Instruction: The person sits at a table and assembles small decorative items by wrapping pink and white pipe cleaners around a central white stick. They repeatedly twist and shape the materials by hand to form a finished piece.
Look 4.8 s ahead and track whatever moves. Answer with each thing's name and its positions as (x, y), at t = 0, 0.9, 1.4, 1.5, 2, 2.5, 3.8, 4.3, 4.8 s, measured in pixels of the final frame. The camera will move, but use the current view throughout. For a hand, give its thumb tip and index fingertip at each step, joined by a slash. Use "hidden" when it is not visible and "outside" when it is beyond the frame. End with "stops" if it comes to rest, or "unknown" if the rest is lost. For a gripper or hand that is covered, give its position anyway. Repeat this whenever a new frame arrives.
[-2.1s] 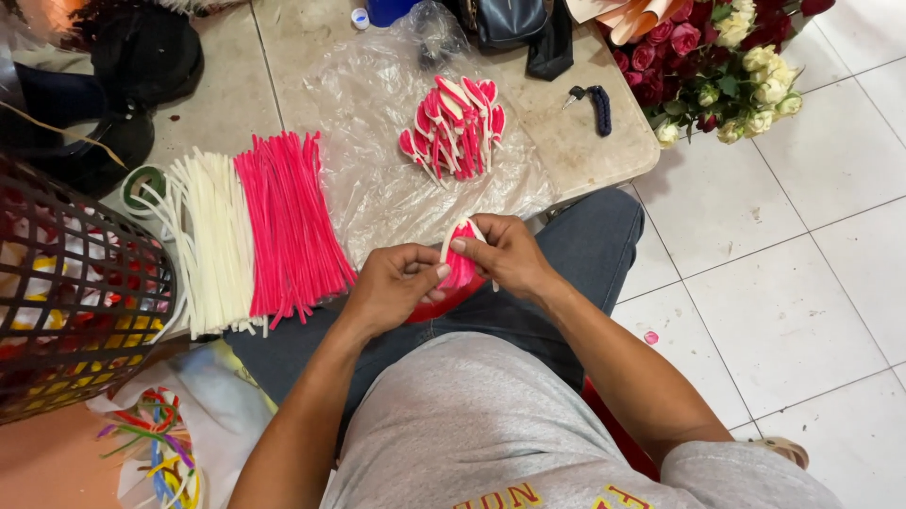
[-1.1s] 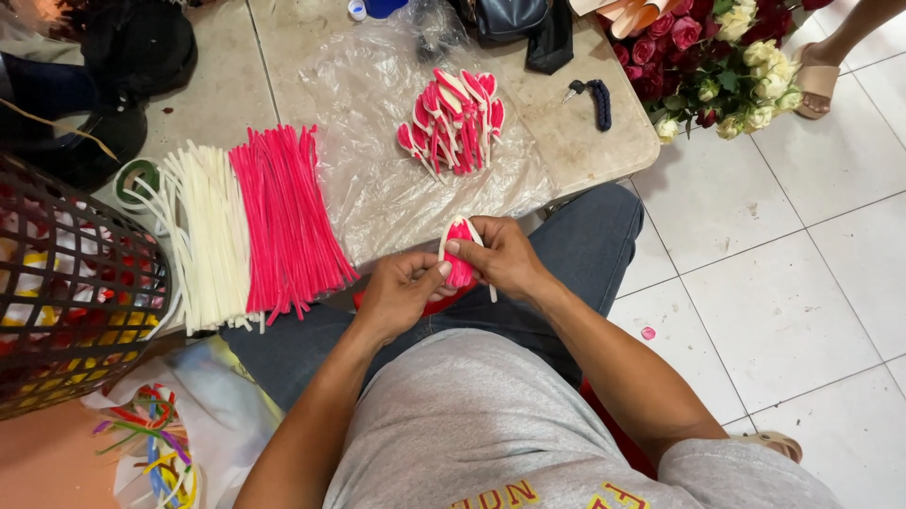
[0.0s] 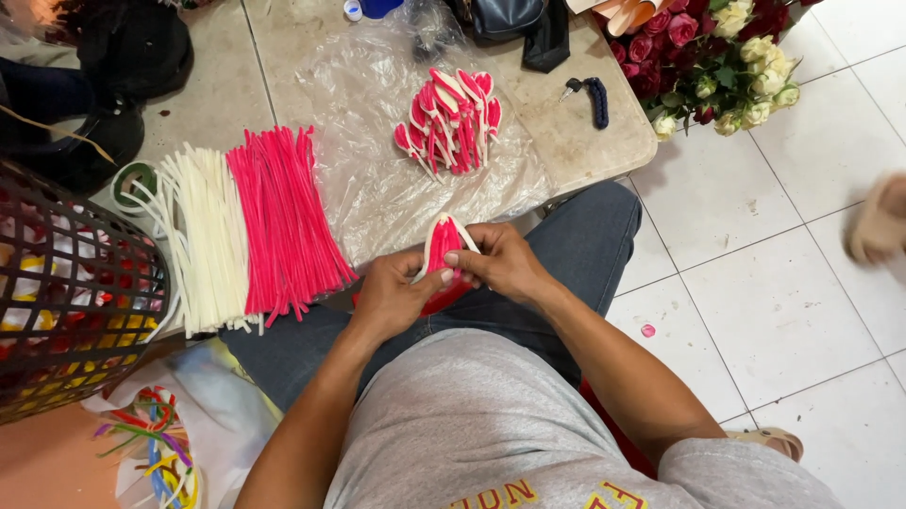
pink and white pipe cleaner petal: (444, 247) (444, 242) (441, 237) (441, 235) (431, 231) (429, 223) (446, 234) (449, 249) (457, 256)
left hand: (458, 271)/(455, 267) (457, 267)/(458, 261) (444, 260)/(448, 259) (444, 261)/(446, 257) (437, 259)/(440, 257) (436, 248)/(440, 248) (446, 259)/(449, 254) (438, 251)/(441, 242) (443, 267)/(447, 254)
right hand: (441, 258)/(450, 259) (440, 253)/(446, 257) (444, 252)/(448, 251) (444, 253)/(448, 251) (450, 230)/(442, 242) (449, 237)/(444, 231) (444, 238)/(442, 239) (440, 251)/(448, 247) (452, 232)/(456, 241)

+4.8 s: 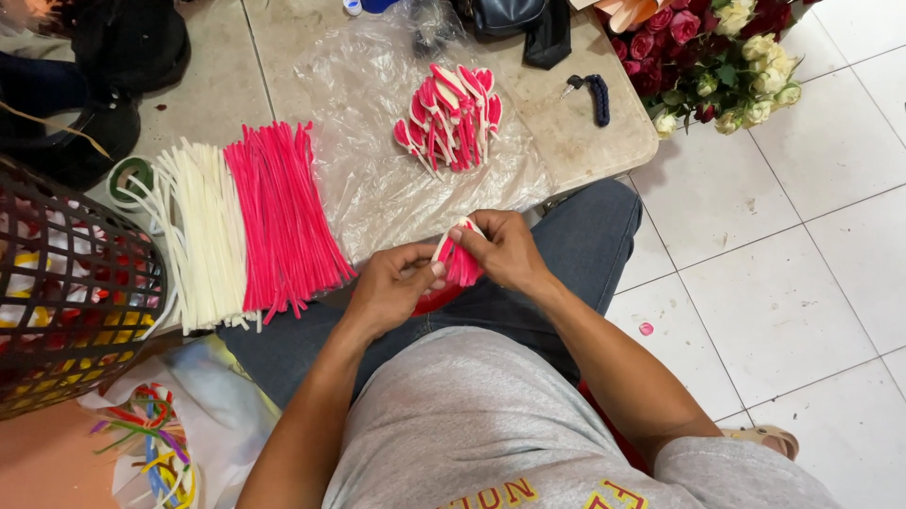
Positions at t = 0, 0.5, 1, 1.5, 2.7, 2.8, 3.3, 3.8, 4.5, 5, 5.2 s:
pink and white pipe cleaner petal: (457, 254) (457, 256) (454, 251) (452, 248) (445, 252) (444, 252) (435, 233) (426, 218) (420, 206) stops
left hand: (442, 266)/(447, 252) (447, 266)/(448, 260) (451, 267)/(445, 259) (457, 269)/(451, 259) (445, 272)/(448, 269) (449, 273)/(450, 269) (440, 253)/(443, 253) (439, 235)/(441, 241) (434, 221)/(440, 231) (439, 221)/(443, 231) (441, 223)/(442, 240)
right hand: (452, 230)/(456, 239) (447, 242)/(453, 244) (442, 258)/(448, 246) (441, 255)/(453, 250) (454, 229)/(453, 233) (451, 224)/(449, 231) (456, 225)/(453, 220) (449, 234)/(447, 225) (434, 239)/(432, 233) (440, 233)/(426, 244) (442, 236)/(427, 251)

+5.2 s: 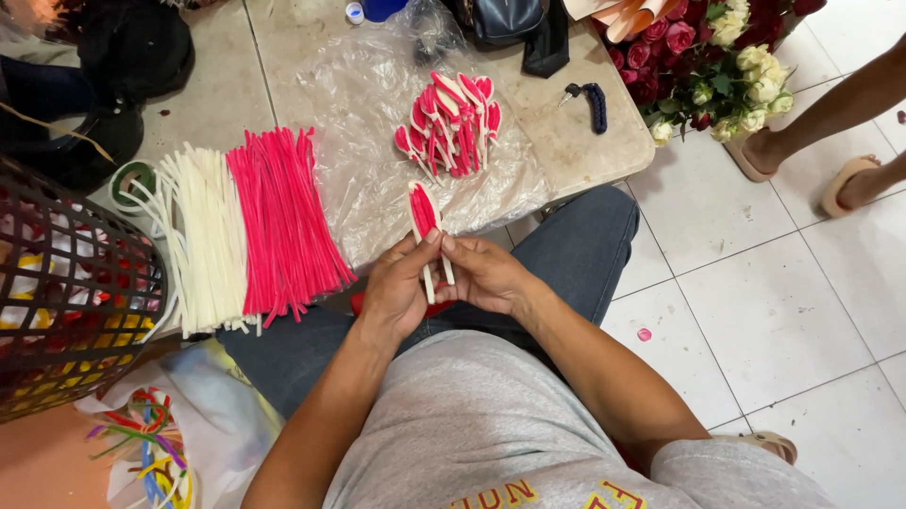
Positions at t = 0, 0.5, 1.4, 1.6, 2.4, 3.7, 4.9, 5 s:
pink and white pipe cleaner petal: (423, 215) (424, 220) (421, 248) (419, 252) (437, 277) (442, 248) (432, 246) (433, 262)
left hand: (440, 228)/(441, 244) (441, 234)/(447, 252) (400, 211)/(412, 244) (400, 216)/(409, 245) (437, 286)/(443, 268) (435, 254)/(436, 253) (429, 254)/(430, 245) (435, 263)/(439, 251)
right hand: (441, 240)/(427, 256) (441, 248)/(439, 259) (442, 258)/(445, 278) (439, 263)/(441, 284) (442, 274)/(449, 297) (442, 257)/(439, 262) (427, 256)/(436, 257) (429, 252)/(429, 250)

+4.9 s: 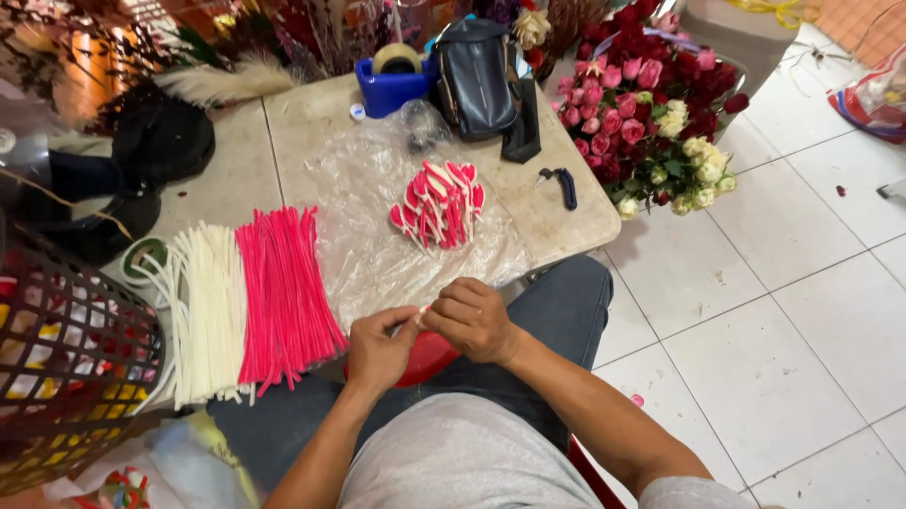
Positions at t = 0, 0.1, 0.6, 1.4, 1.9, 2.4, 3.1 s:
pink and white pipe cleaner petal: (422, 311) (423, 326) (424, 345) (426, 349) (407, 300) (431, 310) (440, 319)
left hand: (419, 319)/(420, 311) (425, 328)/(428, 316) (424, 344)/(431, 338) (430, 350)/(436, 345) (408, 303)/(410, 298) (431, 330)/(427, 320) (430, 349)/(436, 347)
right hand: (417, 320)/(425, 320) (419, 316)/(419, 314) (425, 324)/(429, 336) (434, 342)/(445, 362) (419, 358)/(417, 370) (433, 302)/(434, 304) (447, 288)/(445, 307)

